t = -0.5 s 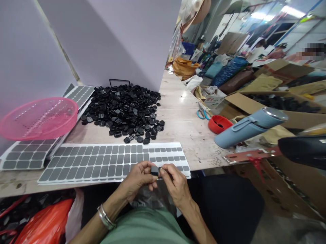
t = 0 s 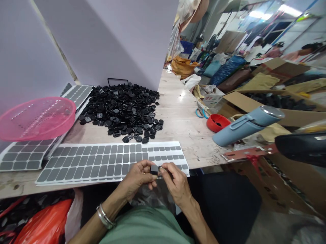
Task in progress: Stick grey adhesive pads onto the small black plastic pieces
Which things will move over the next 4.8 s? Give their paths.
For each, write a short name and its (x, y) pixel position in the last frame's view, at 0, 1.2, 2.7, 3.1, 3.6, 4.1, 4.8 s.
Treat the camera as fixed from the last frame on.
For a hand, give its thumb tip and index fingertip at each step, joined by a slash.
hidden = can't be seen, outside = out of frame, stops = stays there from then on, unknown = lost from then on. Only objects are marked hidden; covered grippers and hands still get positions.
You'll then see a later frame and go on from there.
small black plastic piece: (154, 171) (153, 171) (153, 170) (153, 171) (153, 169) (133, 154) hidden
left hand: (160, 176)/(155, 166) (159, 177)/(155, 165) (159, 174)/(155, 165) (159, 174)/(155, 166) (157, 169)/(155, 167) (138, 155)/(136, 152) (140, 175)/(150, 175)
right hand: (164, 169)/(161, 171) (166, 167)/(165, 170) (164, 169)/(160, 172) (163, 170)/(160, 173) (161, 171)/(158, 177) (173, 162)/(171, 164) (153, 164)/(152, 166)

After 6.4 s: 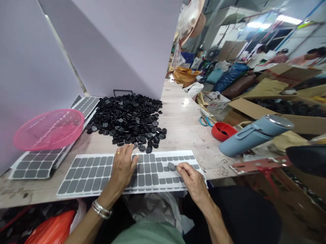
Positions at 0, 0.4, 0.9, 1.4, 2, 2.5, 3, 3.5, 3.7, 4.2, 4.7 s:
small black plastic piece: (132, 149) (134, 149) (150, 177) (153, 184) (150, 178) (153, 182) (154, 182) (154, 180) (140, 166) hidden hidden
grey adhesive pad: (172, 166) (168, 170) (151, 196) (153, 203) (157, 188) (154, 179) (154, 180) (154, 179) hidden hidden hidden
left hand: (137, 155)/(135, 146) (138, 151)/(140, 149) (157, 181)/(158, 181) (158, 192)/(162, 178) (156, 187)/(154, 174) (160, 189)/(155, 175) (161, 189)/(157, 176) (153, 176)/(153, 176) (145, 169)/(146, 168) (154, 182)/(161, 185) (154, 185)/(160, 188)
right hand: (179, 167)/(178, 172) (175, 172)/(171, 172) (159, 191)/(153, 175) (160, 198)/(153, 181) (165, 189)/(158, 180) (164, 182)/(158, 178) (164, 184)/(158, 180) (165, 184)/(158, 182) (179, 173)/(174, 169) (168, 165)/(166, 167) (166, 161)/(169, 168)

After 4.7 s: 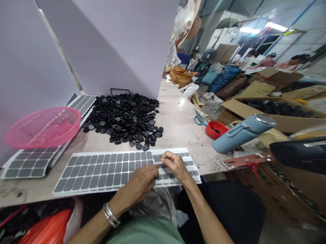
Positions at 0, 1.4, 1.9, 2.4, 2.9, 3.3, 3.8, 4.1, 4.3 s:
grey adhesive pad: (157, 159) (152, 191) (159, 188) (155, 189) (155, 176) (153, 178) (155, 179) hidden hidden
left hand: (151, 181)/(157, 184) (155, 172)/(154, 172) (157, 187)/(156, 172) (156, 181)/(157, 170) (158, 185)/(157, 173) (158, 185)/(157, 174) (156, 177)/(157, 175) stops
right hand: (162, 158)/(165, 164) (159, 188)/(153, 169) (163, 186)/(155, 176) (161, 185)/(156, 178) (164, 179)/(159, 175) (163, 180)/(157, 178) (162, 180)/(155, 179) stops

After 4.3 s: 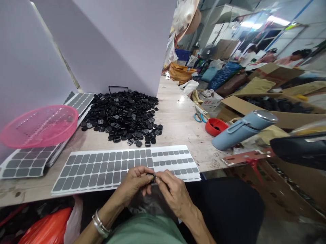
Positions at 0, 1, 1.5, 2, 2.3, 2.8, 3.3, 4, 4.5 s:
small black plastic piece: (139, 144) (139, 144) (139, 144) (139, 144) (140, 143) (137, 141) (151, 162) (150, 169) (152, 172)
grey adhesive pad: (150, 162) (150, 162) (151, 157) (158, 164) (158, 167) (157, 167) (144, 178) (154, 181) (153, 170)
left hand: (156, 175)/(155, 174) (146, 175)/(150, 179) (147, 177)/(152, 180) (150, 195)/(152, 195) (139, 146)/(140, 145) (137, 138)/(135, 145) (150, 158)/(150, 168) (155, 174)/(153, 166) (156, 176)/(153, 166)
right hand: (159, 179)/(153, 178) (157, 159)/(156, 161) (155, 156)/(159, 162) (164, 164)/(164, 168) (164, 167)/(165, 171) (163, 168)/(163, 174) (152, 176)/(150, 157) (160, 180)/(153, 169) (161, 172)/(157, 165)

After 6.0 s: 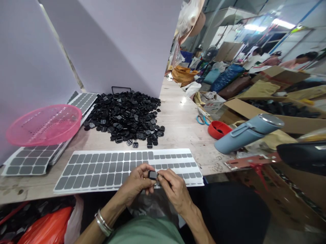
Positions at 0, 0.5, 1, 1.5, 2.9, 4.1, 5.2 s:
small black plastic piece: (153, 176) (153, 177) (153, 177) (152, 176) (153, 176) (146, 174) (150, 180)
grey adhesive pad: (153, 175) (153, 175) (153, 175) (158, 170) (153, 175) (147, 172) (150, 179)
left hand: (157, 181)/(154, 171) (158, 181)/(154, 171) (159, 182)/(155, 172) (159, 181)/(154, 169) (157, 176)/(156, 174) (142, 160)/(150, 165) (157, 185)/(155, 174)
right hand: (161, 176)/(156, 175) (161, 176)/(156, 176) (162, 177)/(157, 177) (166, 174)/(162, 173) (160, 178)/(155, 179) (172, 176)/(169, 178) (159, 179)/(156, 182)

